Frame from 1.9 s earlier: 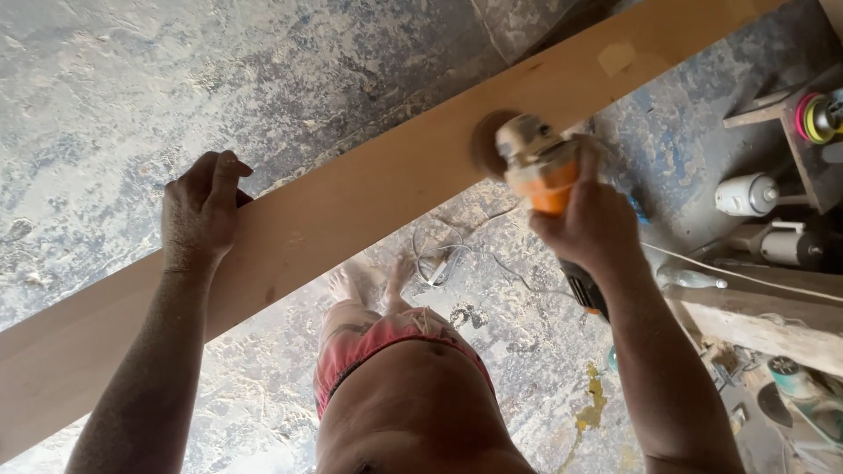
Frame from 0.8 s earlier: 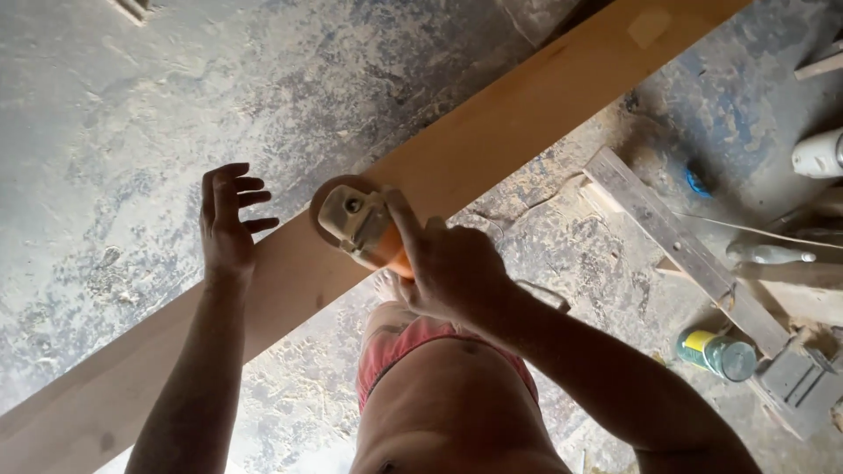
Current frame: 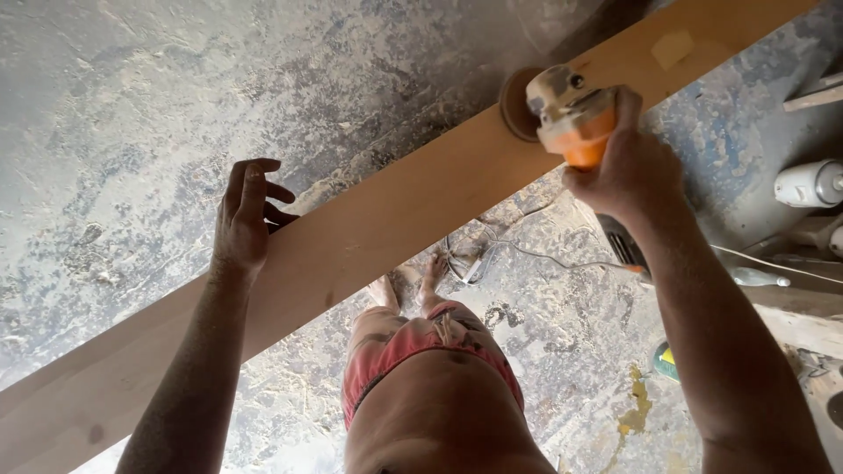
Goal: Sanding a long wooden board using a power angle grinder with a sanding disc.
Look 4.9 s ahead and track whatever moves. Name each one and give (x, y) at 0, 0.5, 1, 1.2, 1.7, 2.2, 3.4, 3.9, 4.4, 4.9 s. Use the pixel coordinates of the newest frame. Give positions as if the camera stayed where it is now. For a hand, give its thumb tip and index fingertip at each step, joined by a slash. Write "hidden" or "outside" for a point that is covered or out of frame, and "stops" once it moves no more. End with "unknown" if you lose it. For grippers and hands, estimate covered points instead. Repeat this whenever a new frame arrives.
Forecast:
orange angle grinder with sanding disc: (584, 146) (558, 149) (451, 261) (470, 253) (474, 285) (486, 250) (799, 71) (774, 78) (622, 122) (682, 74)
left hand: (251, 168)/(280, 169) (251, 168)/(283, 170) (227, 163)/(277, 160) (235, 160)/(284, 159) (232, 162)/(277, 159) (248, 167)/(278, 167) (377, 98)/(392, 111) (386, 95)/(398, 115) stops
right hand: (569, 177)/(614, 98) (543, 170)/(583, 101) (449, 284)/(461, 202) (462, 277)/(487, 196) (469, 309)/(487, 238) (476, 279)/(502, 199) (780, 97)/(840, 25) (756, 102)/(813, 23) (620, 156)/(641, 68) (678, 113)/(709, 24)

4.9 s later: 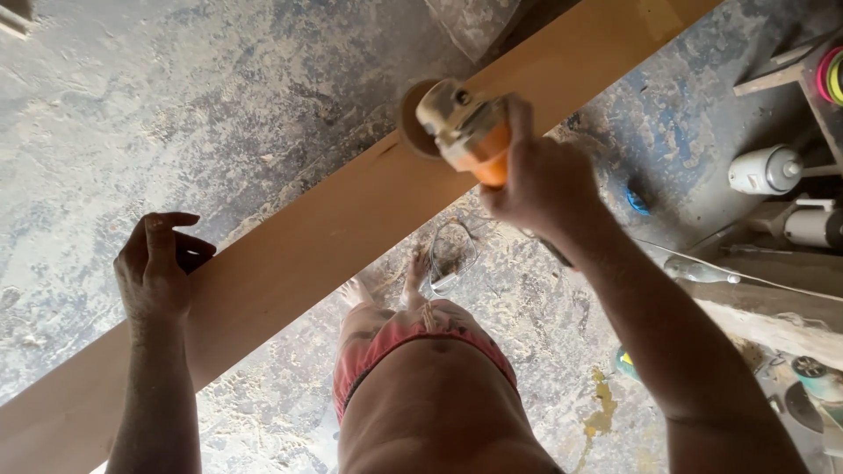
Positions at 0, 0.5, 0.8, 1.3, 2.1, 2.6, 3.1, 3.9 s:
orange angle grinder with sanding disc: (489, 159) (602, 85) (556, 134) (510, 185) (513, 183) (521, 169) (384, 265) (411, 278)
left hand: (154, 216)/(196, 222) (154, 221)/(194, 221) (159, 213)/(200, 217) (155, 223)/(199, 224) (153, 218)/(195, 218) (164, 211)/(203, 219) (153, 214)/(192, 205) (158, 225)/(194, 211)
right hand: (493, 199)/(505, 106) (590, 114)/(639, 44) (547, 166)/(580, 89) (510, 225)/(527, 135) (514, 218)/(534, 130) (513, 204)/(544, 129) (392, 293)/(393, 218) (417, 313)/(425, 233)

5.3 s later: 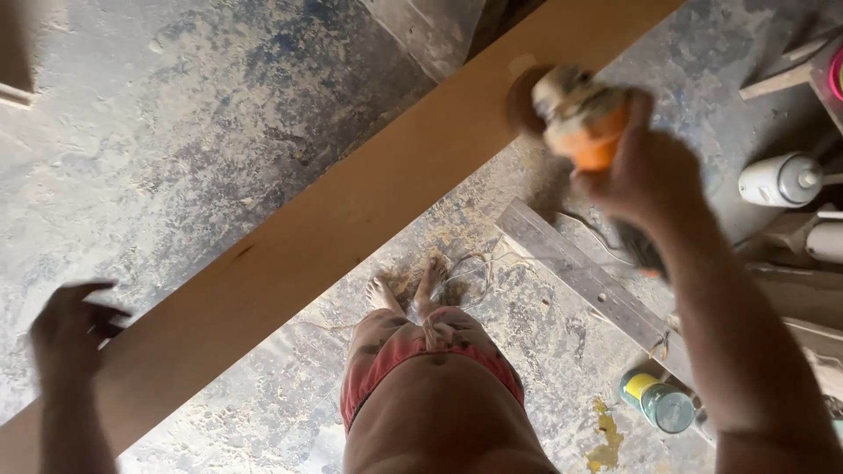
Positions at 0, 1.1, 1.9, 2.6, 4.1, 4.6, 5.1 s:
orange angle grinder with sanding disc: (594, 147) (631, 112) (484, 142) (595, 52) (514, 159) (619, 104) (623, 102)
left hand: (93, 305)/(110, 285) (189, 214)/(220, 215) (188, 212)/(221, 217) (190, 221)/(223, 220) (187, 215)/(219, 218) stops
right hand: (583, 184)/(624, 99) (617, 144)/(665, 76) (495, 191)/(503, 96) (581, 83)/(630, 9) (523, 209)/(537, 116) (604, 140)/(650, 64) (606, 134)/(654, 62)

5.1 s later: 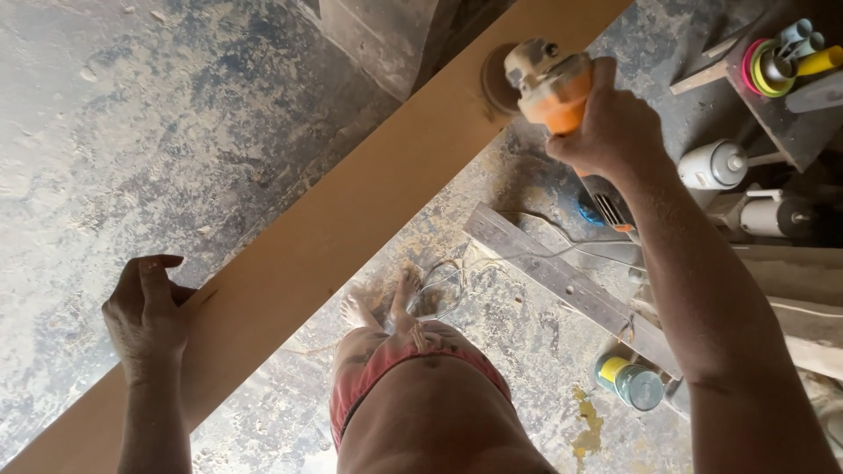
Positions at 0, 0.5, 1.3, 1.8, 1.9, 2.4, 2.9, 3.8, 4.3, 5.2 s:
orange angle grinder with sanding disc: (566, 115) (553, 107) (321, 316) (393, 252) (339, 288) (394, 276) (246, 346) (588, 104) (717, 2) (692, 16)
left hand: (145, 261)/(179, 263) (150, 266)/(182, 264) (135, 260)/(173, 258) (118, 255)/(172, 247) (115, 255)/(169, 246) (93, 292)/(143, 274) (11, 356)/(77, 319) (327, 104)/(349, 124) (369, 67)/(372, 95) (372, 69)/(375, 96)
right hand: (554, 144)/(589, 76) (545, 139)/(576, 73) (345, 342)/(325, 277) (396, 287)/(405, 219) (354, 322)/(352, 253) (392, 306)/(409, 240) (278, 377)/(251, 303) (579, 141)/(611, 74) (706, 29)/outside (682, 52)/outside

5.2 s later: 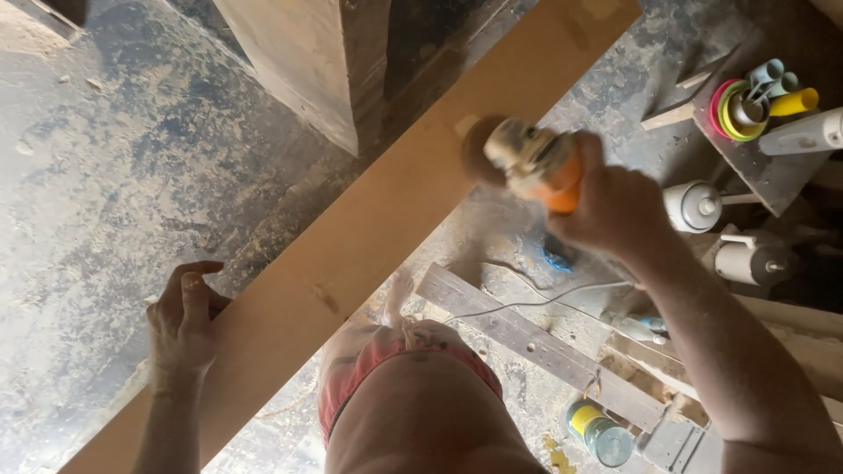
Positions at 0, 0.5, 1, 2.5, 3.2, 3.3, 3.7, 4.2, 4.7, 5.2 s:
orange angle grinder with sanding disc: (560, 182) (574, 137) (504, 183) (537, 177) (497, 197) (456, 227) (368, 264) (501, 136) (518, 131) (526, 129)
left hand: (188, 273)/(222, 269) (189, 270)/(219, 266) (185, 273)/(218, 267) (187, 269)/(222, 265) (192, 269)/(225, 263) (192, 266)/(228, 261) (166, 274)/(208, 259) (169, 275)/(214, 266) (170, 281)/(215, 267) (179, 276)/(219, 265)
right hand: (553, 217)/(574, 143) (571, 170)/(598, 100) (506, 216)/(512, 138) (530, 208)/(554, 135) (495, 229)/(512, 153) (459, 257)/(468, 193) (387, 297)/(378, 236) (498, 177)/(520, 97) (519, 168)/(542, 90) (517, 167)/(552, 108)

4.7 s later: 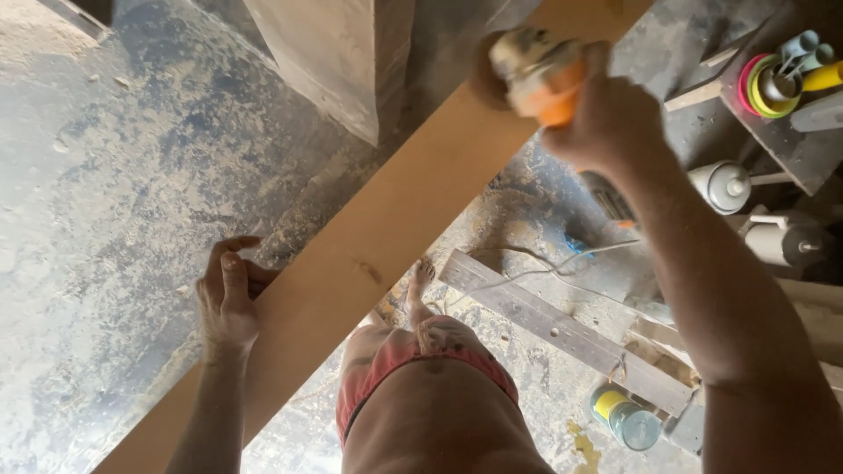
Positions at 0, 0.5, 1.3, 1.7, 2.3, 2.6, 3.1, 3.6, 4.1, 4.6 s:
orange angle grinder with sanding disc: (557, 101) (565, 99) (527, 137) (566, 87) (393, 305) (511, 215) (477, 245) (635, 111) (749, 6) (676, 37)
left hand: (226, 255)/(260, 245) (232, 250)/(265, 242) (223, 248)/(265, 243) (223, 248)/(265, 240) (200, 244)/(247, 227) (211, 239)/(255, 222) (224, 248)/(270, 239) (364, 137)/(376, 148) (377, 133)/(372, 141) (366, 132)/(364, 136)
right hand: (558, 139)/(583, 58) (556, 138)/(592, 76) (523, 172)/(543, 112) (559, 122)/(596, 53) (411, 329)/(398, 269) (503, 250)/(534, 192) (484, 290)/(493, 226) (632, 152)/(657, 78) (729, 38)/outside (678, 83)/outside

